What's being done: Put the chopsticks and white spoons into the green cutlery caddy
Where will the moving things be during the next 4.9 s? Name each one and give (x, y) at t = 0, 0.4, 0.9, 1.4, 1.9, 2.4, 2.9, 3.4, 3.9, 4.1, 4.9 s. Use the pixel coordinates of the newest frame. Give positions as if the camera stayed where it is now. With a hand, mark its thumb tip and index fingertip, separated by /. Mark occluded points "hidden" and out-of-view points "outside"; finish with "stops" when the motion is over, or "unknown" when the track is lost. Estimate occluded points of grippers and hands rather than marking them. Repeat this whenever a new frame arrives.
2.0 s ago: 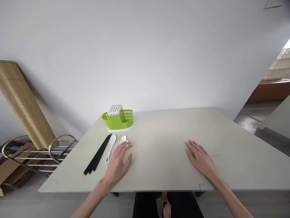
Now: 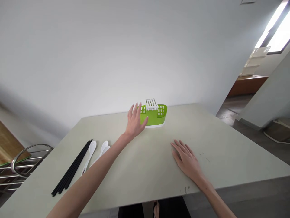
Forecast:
pair of black chopsticks: (71, 168) (71, 168) (71, 168) (71, 168) (71, 168) (80, 163) (95, 162) (141, 161) (141, 160) (141, 160) (139, 159)
pair of black chopsticks: (73, 168) (73, 168) (73, 168) (73, 168) (73, 168) (81, 163) (97, 162) (144, 161) stops
pair of black chopsticks: (76, 168) (76, 168) (76, 168) (76, 168) (76, 168) (83, 164) (99, 161) (146, 160) stops
white spoon: (98, 165) (98, 165) (109, 162) (154, 155) (178, 151) stops
white spoon: (103, 150) (103, 150) (105, 155) (150, 148) (173, 145) stops
white spoon: (90, 156) (90, 156) (100, 153) (144, 146) (166, 143) stops
left hand: (147, 118)/(141, 104) (99, 149)/(98, 137) (108, 163)/(110, 148) (154, 155)/(154, 142) (177, 150)/(174, 136) (93, 155)/(92, 142) (105, 155)/(106, 144) (148, 154)/(146, 142) (143, 144)/(142, 134) stops
right hand: (174, 152)/(171, 144) (174, 153)/(172, 145) (175, 154)/(172, 145) (175, 153)/(173, 144) (180, 148)/(177, 140) stops

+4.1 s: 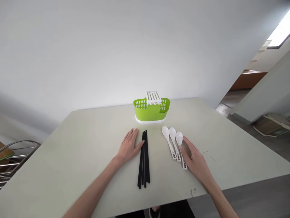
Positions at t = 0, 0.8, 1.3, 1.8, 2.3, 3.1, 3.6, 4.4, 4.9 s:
green cutlery caddy: (152, 110) (152, 110) (152, 110) (152, 110) (152, 110) (152, 110) (152, 112) (155, 117) (155, 116)
pair of black chopsticks: (141, 159) (139, 157) (138, 156) (136, 155) (133, 155) (132, 155) (131, 157) (131, 156) (125, 154)
pair of black chopsticks: (144, 159) (144, 159) (140, 155) (138, 151) (135, 149) stops
left hand: (142, 141)/(139, 129) (142, 142)/(140, 130) (142, 142)/(139, 130) (138, 138)/(132, 129) (131, 136)/(126, 131) (128, 136)/(126, 139) (125, 138)/(125, 140) (126, 137)/(126, 140) (125, 136)/(124, 137)
right hand: (183, 148)/(182, 138) (182, 148)/(182, 138) (182, 148)/(182, 138) (182, 148)/(183, 138) (183, 149)/(182, 138) (186, 144)/(185, 136) (162, 120)/(159, 113) (170, 129)/(167, 119) (199, 137)/(201, 131)

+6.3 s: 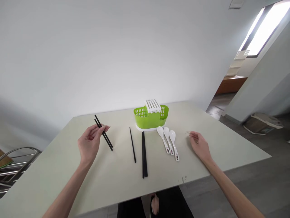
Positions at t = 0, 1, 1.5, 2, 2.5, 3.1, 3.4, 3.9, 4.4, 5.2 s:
pair of black chopsticks: (104, 133) (136, 146) (134, 144) (127, 122) (138, 99) (142, 104) stops
pair of black chopsticks: (133, 145) (133, 145) (133, 145) (133, 145) (133, 145) (133, 145) (133, 145) (133, 145) (139, 155) (130, 155)
left hand: (104, 127)/(102, 126) (129, 133)/(128, 136) (129, 138)/(132, 140) (119, 115)/(119, 118) (138, 93)/(135, 96) (145, 99)/(141, 101) (134, 98)/(132, 100) (133, 137)/(128, 139) (140, 147)/(136, 153) (133, 150)/(132, 152)
right hand: (191, 137)/(191, 134) (150, 156)/(144, 156) (150, 156)/(144, 159) (171, 148)/(165, 146) (191, 137)/(188, 137) (191, 137)/(188, 137) (192, 137)/(188, 137) (192, 139)/(189, 139) stops

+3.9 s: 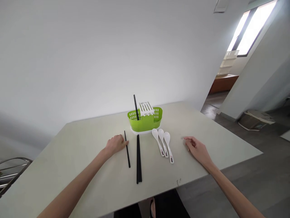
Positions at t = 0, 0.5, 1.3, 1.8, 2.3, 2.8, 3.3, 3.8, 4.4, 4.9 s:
pair of black chopsticks: (127, 150) (133, 161) (125, 161) (115, 137) (113, 136) (130, 143) (131, 150) (135, 148) (120, 102) (133, 105)
left hand: (128, 142)/(123, 143) (135, 152)/(131, 158) (128, 155)/(127, 158) (118, 137)/(117, 142) (119, 138)/(117, 138) (136, 146)/(137, 147) (134, 149)/(137, 151) (134, 144)/(135, 147) (123, 100)/(120, 101) (137, 107)/(132, 107)
right hand: (187, 141)/(184, 140) (187, 142)/(185, 141) (187, 142)/(185, 141) (187, 142)/(185, 141) (187, 141)/(185, 140) (142, 160)/(136, 163) (144, 164)/(137, 164) (149, 165)/(142, 160) (186, 138)/(183, 137) (186, 137)/(182, 136)

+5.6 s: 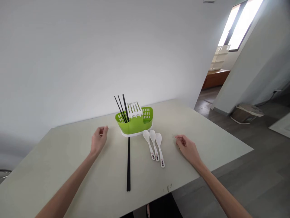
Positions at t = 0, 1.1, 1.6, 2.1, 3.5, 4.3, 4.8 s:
pair of black chopsticks: (129, 164) (81, 166) (84, 154) (90, 147) (115, 109) stops
left hand: (108, 127)/(108, 130) (88, 164)/(93, 166) (91, 153)/(93, 154) (95, 145)/(97, 146) (120, 110)/(116, 111) (121, 112)/(115, 111) (105, 135)/(100, 134)

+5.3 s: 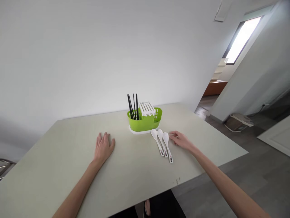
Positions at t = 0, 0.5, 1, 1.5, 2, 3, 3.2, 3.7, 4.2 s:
white spoon: (168, 147) (170, 148) (150, 113) (136, 104) (131, 114) stops
right hand: (170, 136)/(169, 135) (167, 137)/(169, 140) (154, 98)/(153, 94) (136, 94)/(134, 92) (134, 110)/(131, 110) (128, 118)/(128, 115) (127, 120)/(126, 114) (149, 143)/(144, 143) (160, 135)/(163, 131)

